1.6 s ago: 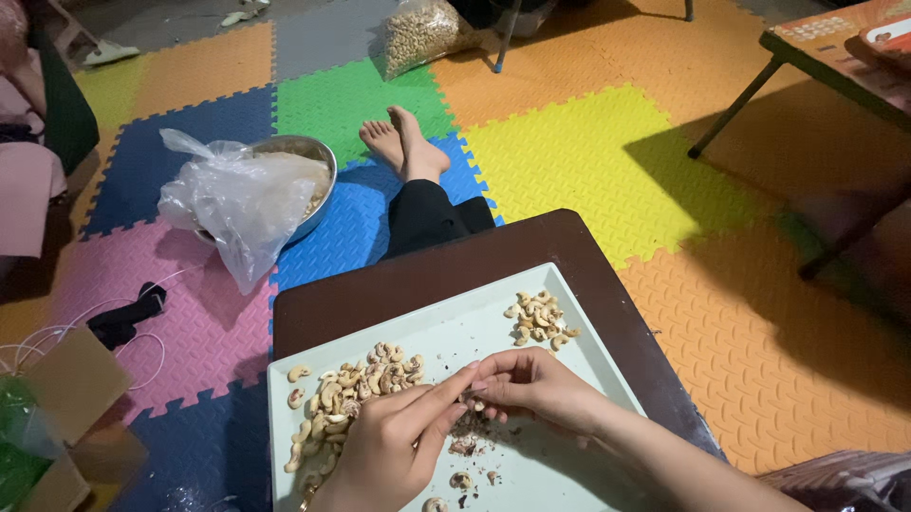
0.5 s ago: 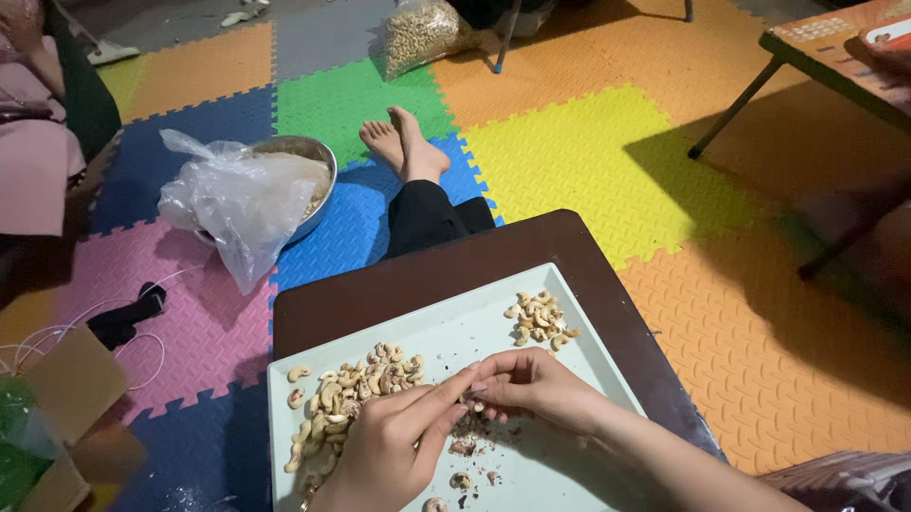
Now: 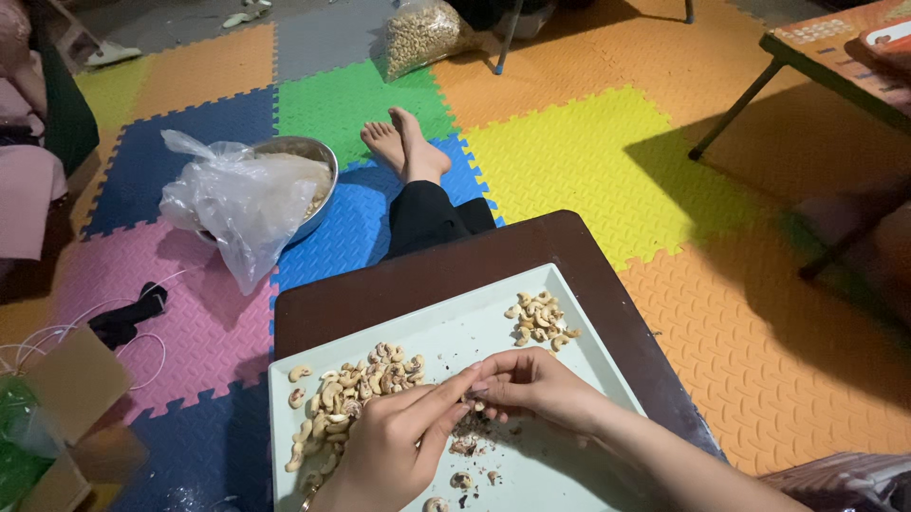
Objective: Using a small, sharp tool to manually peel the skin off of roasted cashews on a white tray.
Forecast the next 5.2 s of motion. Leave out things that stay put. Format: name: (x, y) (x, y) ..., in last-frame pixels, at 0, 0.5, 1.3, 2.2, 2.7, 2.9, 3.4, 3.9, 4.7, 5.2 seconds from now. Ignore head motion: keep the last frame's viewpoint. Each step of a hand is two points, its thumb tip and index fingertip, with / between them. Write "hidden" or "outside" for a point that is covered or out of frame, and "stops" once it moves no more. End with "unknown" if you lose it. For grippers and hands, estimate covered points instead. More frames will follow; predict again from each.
right hand: (476, 390)/(463, 390) (475, 389)/(466, 390) (474, 388)/(466, 393) (477, 385)/(468, 389) (475, 386)/(464, 390) (475, 388)/(464, 392) (476, 386)/(465, 389) (474, 396)/(464, 392) (473, 402)/(462, 402) (472, 410)/(470, 411)

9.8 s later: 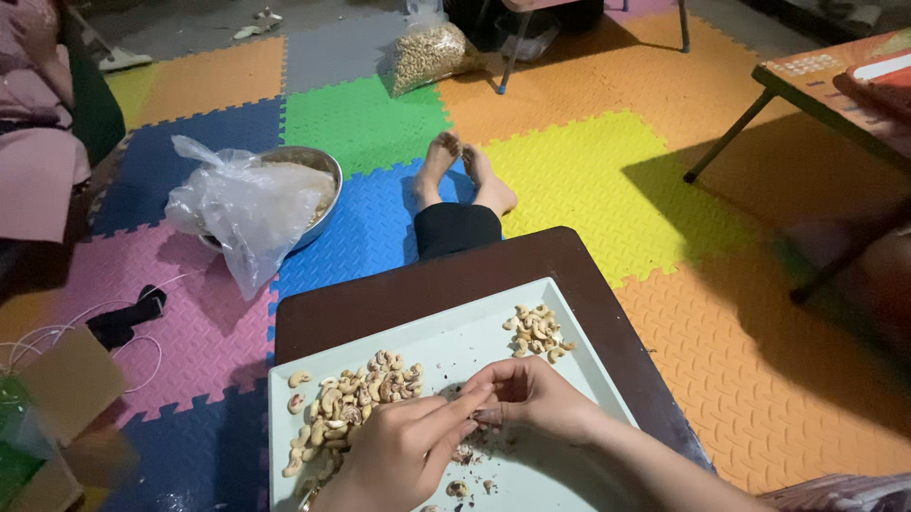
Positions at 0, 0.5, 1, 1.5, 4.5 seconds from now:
left hand: (462, 425)/(487, 388) (461, 423)/(483, 384) (460, 423)/(483, 386) (460, 421)/(484, 387) (429, 385)/(439, 347)

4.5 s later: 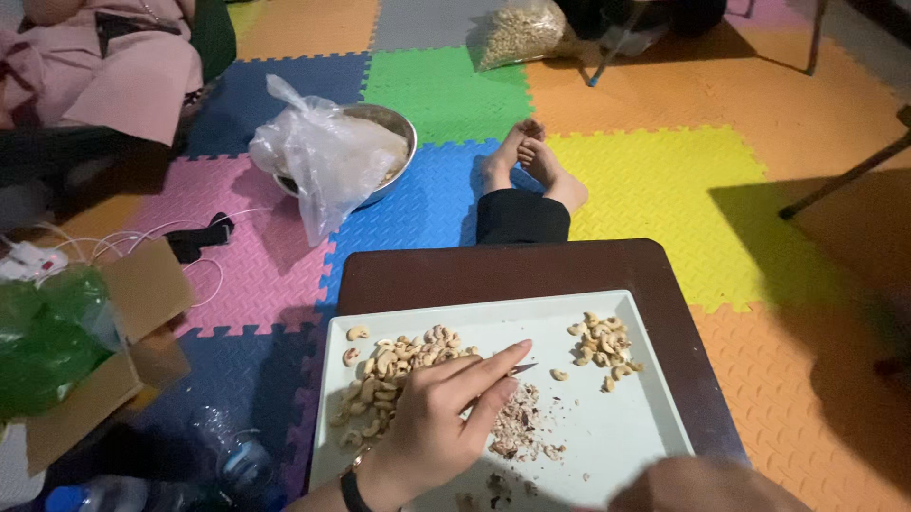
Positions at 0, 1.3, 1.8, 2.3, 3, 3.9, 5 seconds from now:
small peeling knife: (518, 370) (520, 386) (523, 387) (533, 396) (531, 387) (532, 391) (526, 393)
roasted cashew: hidden (526, 380) (527, 376) (534, 381) (536, 382) (544, 384) (545, 383)
left hand: (509, 380)/(526, 344) (510, 396)/(527, 354) (512, 401)/(532, 361) (524, 408)/(548, 362) (517, 393)/(544, 360) (510, 390)/(548, 368) (506, 394)/(543, 369)

